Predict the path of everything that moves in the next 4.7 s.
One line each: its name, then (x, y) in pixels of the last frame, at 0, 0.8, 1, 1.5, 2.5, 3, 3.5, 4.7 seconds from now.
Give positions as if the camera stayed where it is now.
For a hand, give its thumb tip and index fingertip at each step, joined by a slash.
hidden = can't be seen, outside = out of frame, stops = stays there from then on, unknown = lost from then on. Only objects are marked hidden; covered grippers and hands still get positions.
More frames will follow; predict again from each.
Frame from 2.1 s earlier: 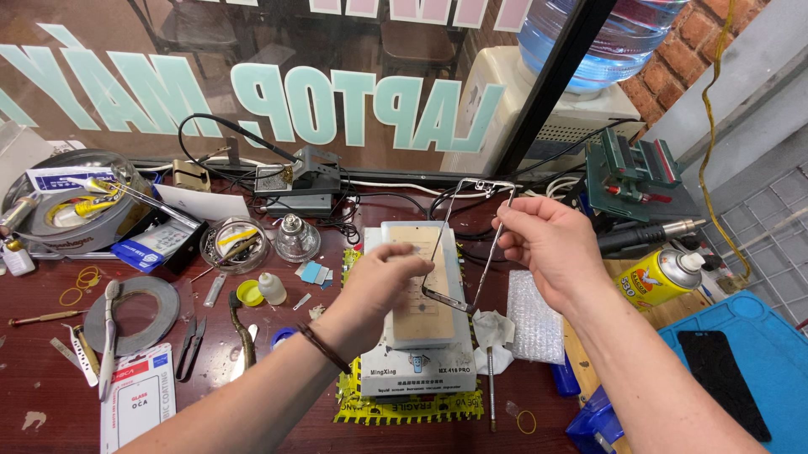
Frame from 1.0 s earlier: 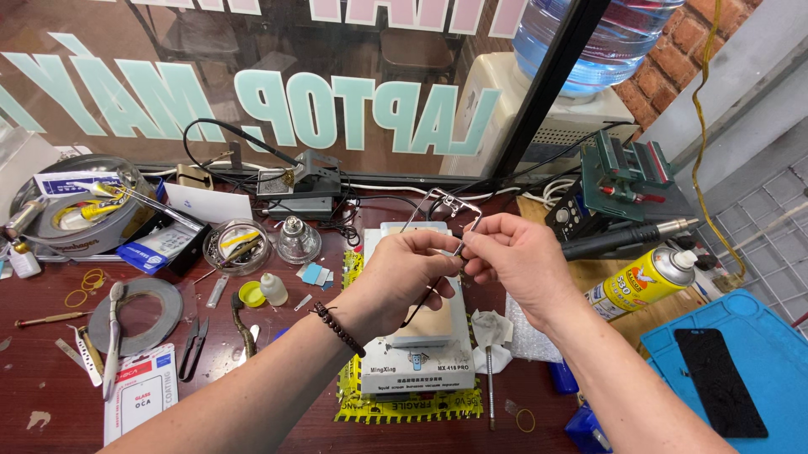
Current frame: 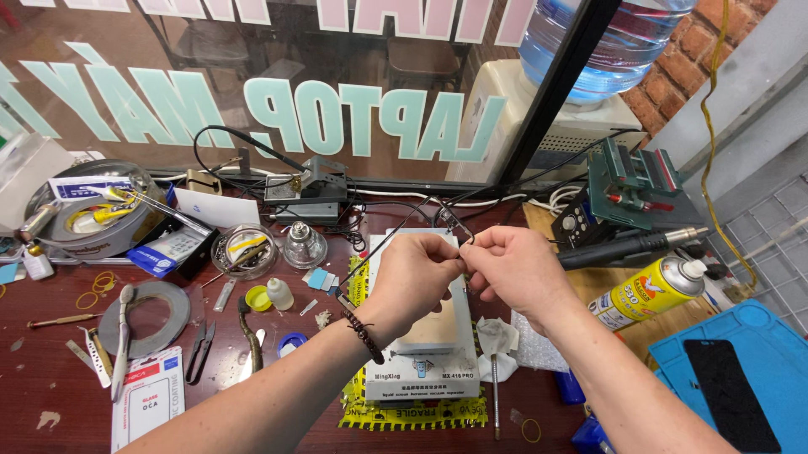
thin rectangular phone bezel frame: (409, 259) (439, 300) (451, 305) (437, 293) (423, 272) (426, 268) (431, 273) (432, 272)
left hand: (465, 260)/(461, 269) (479, 271)/(481, 275) (491, 274)/(493, 277) (479, 271)/(482, 277) (466, 252)/(467, 258) (475, 261)/(478, 265) stops
right hand: (464, 249)/(463, 260) (516, 235)/(515, 243) (526, 246)/(527, 244) (496, 244)/(489, 229) (529, 230)/(521, 217) (491, 237)/(486, 223) (514, 233)/(503, 228) (500, 231)/(491, 241)

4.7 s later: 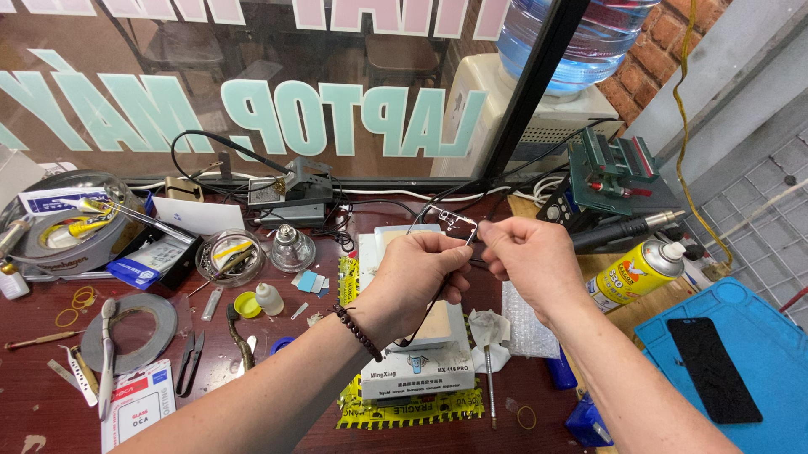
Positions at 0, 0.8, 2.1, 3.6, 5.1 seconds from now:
thin rectangular phone bezel frame: (423, 269) (412, 245) (447, 263) (468, 185) (462, 182)
left hand: (467, 251)/(469, 256) (482, 260)/(470, 248) (414, 173)/(414, 201) (427, 184)/(436, 189) (436, 214)/(439, 211)
right hand: (489, 224)/(479, 234) (489, 221)/(483, 221) (497, 211)/(493, 212) (495, 207)/(496, 195) (481, 226)/(493, 220)

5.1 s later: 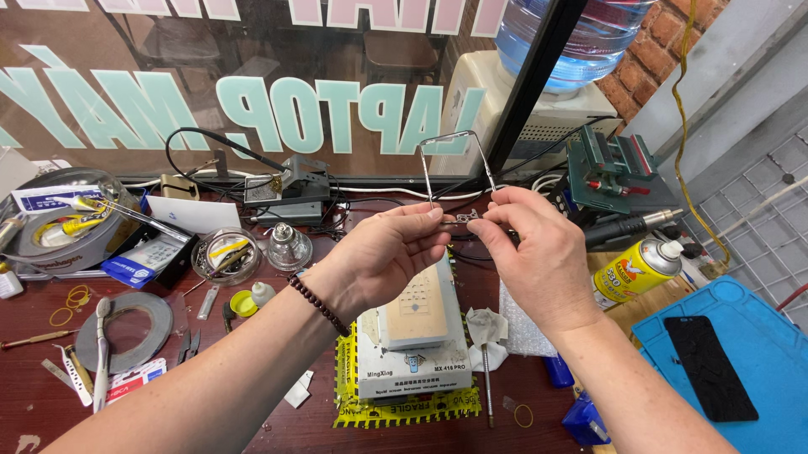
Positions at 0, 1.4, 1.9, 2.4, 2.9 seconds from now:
thin rectangular phone bezel frame: (458, 180) (427, 247) (466, 266) (444, 240) (434, 252)
left hand: (433, 212)/(435, 209) (374, 196)/(391, 209) (428, 225)/(426, 233) (378, 192)/(409, 219) (389, 227)/(400, 218)
right hand: (477, 225)/(489, 218) (495, 258)/(482, 255) (478, 205)/(471, 208) (473, 247)/(464, 239) (457, 273)/(454, 258)

